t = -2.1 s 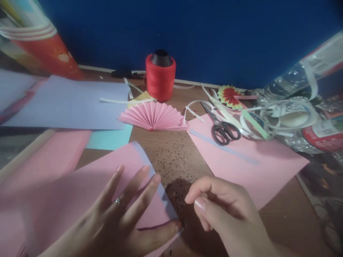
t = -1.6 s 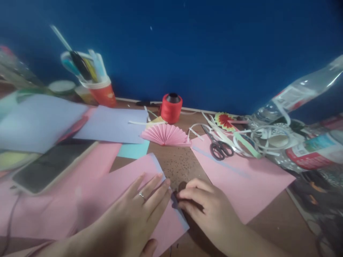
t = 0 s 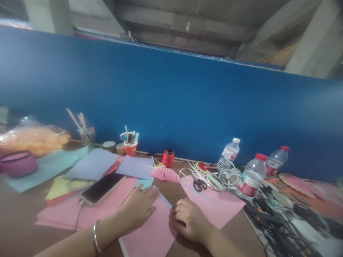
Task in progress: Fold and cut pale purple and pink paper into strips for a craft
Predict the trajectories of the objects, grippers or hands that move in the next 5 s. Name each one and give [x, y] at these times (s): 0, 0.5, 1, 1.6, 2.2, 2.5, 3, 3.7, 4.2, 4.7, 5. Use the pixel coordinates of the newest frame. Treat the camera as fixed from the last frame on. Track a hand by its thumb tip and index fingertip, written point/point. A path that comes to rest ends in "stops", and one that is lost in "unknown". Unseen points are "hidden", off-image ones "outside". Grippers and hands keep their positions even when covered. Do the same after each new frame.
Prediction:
pink paper sheet with pale purple edging: [150, 228] [168, 228] [167, 231] [166, 235] [166, 238] [166, 239] [164, 242] stops
white tape backing strip: [123, 246] [202, 254] [186, 226] [171, 200] [178, 202] [178, 202] [182, 212] [181, 210] stops
left hand: [154, 206]/[162, 194] [151, 206]/[151, 204] unknown
right hand: [173, 220]/[174, 226] [183, 203]/[178, 198] [192, 190]/[187, 190] [174, 216]/[171, 197] [167, 199]/[161, 200] [162, 198]/[158, 201] [162, 199]/[162, 204] stops

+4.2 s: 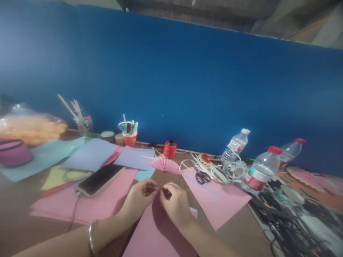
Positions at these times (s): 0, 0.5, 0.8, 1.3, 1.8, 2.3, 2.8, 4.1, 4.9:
pink paper sheet with pale purple edging: [161, 234] [161, 235] [162, 235] [163, 235] [163, 235] [162, 235] [160, 234] [175, 227] [175, 227]
pale purple paper strip: [206, 187] [206, 187] [206, 187] [206, 187] [206, 187] [206, 187] [206, 187] [203, 187] [188, 191]
white tape backing strip: [182, 203] [182, 203] [182, 202] [182, 202] [182, 203] [182, 202] [181, 203] [201, 168] hidden
left hand: [155, 191]/[155, 187] [155, 192]/[156, 190] [155, 192]/[155, 190] [156, 191]/[156, 189] [156, 192]/[156, 190] [155, 191]/[156, 188] [156, 190]/[155, 186] [152, 198]/[159, 189] [160, 195]/[161, 198]
right hand: [164, 191]/[160, 194] [162, 192]/[160, 197] [164, 192]/[160, 196] [164, 193]/[162, 197] [164, 193]/[162, 198] [164, 192]/[161, 196] [167, 188]/[165, 191] [191, 174]/[188, 175] [181, 174]/[181, 175]

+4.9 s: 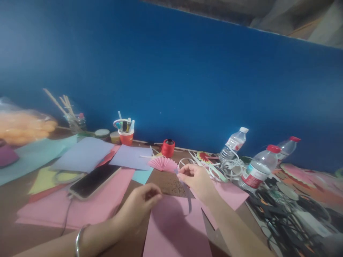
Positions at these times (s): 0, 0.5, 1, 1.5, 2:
pink paper sheet with pale purple edging: [176, 228] [176, 228] [160, 233] [176, 236] [181, 237]
pale purple paper strip: [188, 191] [177, 205] [180, 204] [183, 197] [181, 204]
left hand: [159, 196]/[160, 199] [159, 189]/[158, 195] [152, 192]/[158, 195] outside/[176, 250] [150, 254]/[160, 231]
right hand: [181, 174]/[180, 176] [165, 191]/[164, 189] [168, 193]/[170, 191] [171, 186]/[173, 192] [172, 199]/[170, 202]

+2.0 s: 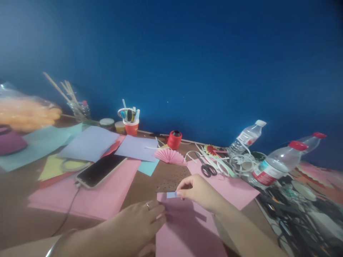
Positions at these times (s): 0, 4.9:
pink paper sheet with pale purple edging: [188, 230] [195, 238]
left hand: [157, 244]/[167, 222] [163, 234]/[169, 219]

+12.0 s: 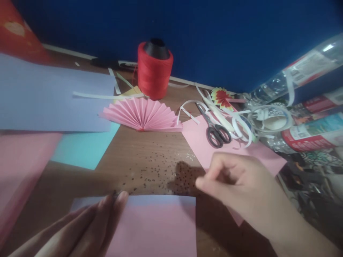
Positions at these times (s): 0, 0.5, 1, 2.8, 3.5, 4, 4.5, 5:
pink paper sheet with pale purple edging: hidden [124, 242] outside [153, 144] [152, 140] [145, 158] [144, 169] [144, 168]
pale purple paper strip: hidden [139, 200] [139, 200] [198, 141] [202, 140] [206, 163] [192, 164] [190, 168]
right hand: [202, 177]/[212, 192] [149, 242]/[130, 218] [192, 233]/[185, 205] [192, 147]/[190, 127] [191, 141]/[192, 122] [210, 160]/[202, 132] [181, 186]/[182, 146] [178, 174]/[179, 138]

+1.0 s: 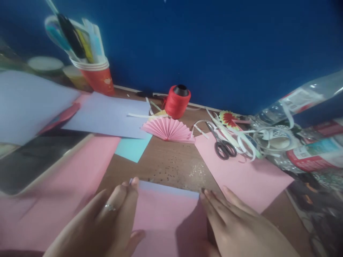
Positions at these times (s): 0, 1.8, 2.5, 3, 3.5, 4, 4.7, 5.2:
pink paper sheet with pale purple edging: [163, 228] [176, 148] [176, 145] [174, 155] [169, 165] [168, 165] [163, 168] [165, 170]
pale purple paper strip: [163, 188] [209, 150] [212, 149] [214, 164] [204, 166] [201, 170] hidden hidden
left hand: [134, 218]/[143, 184] [142, 134]/[142, 125] [145, 142]/[143, 129] [144, 138]/[143, 127] [147, 144]/[147, 135] unknown
right hand: [203, 220]/[198, 199] [203, 152]/[202, 138] [203, 149]/[204, 135] [215, 157]/[211, 142] [195, 178]/[196, 151] [193, 172]/[194, 146] [185, 184]/[182, 155] [182, 186]/[180, 155]

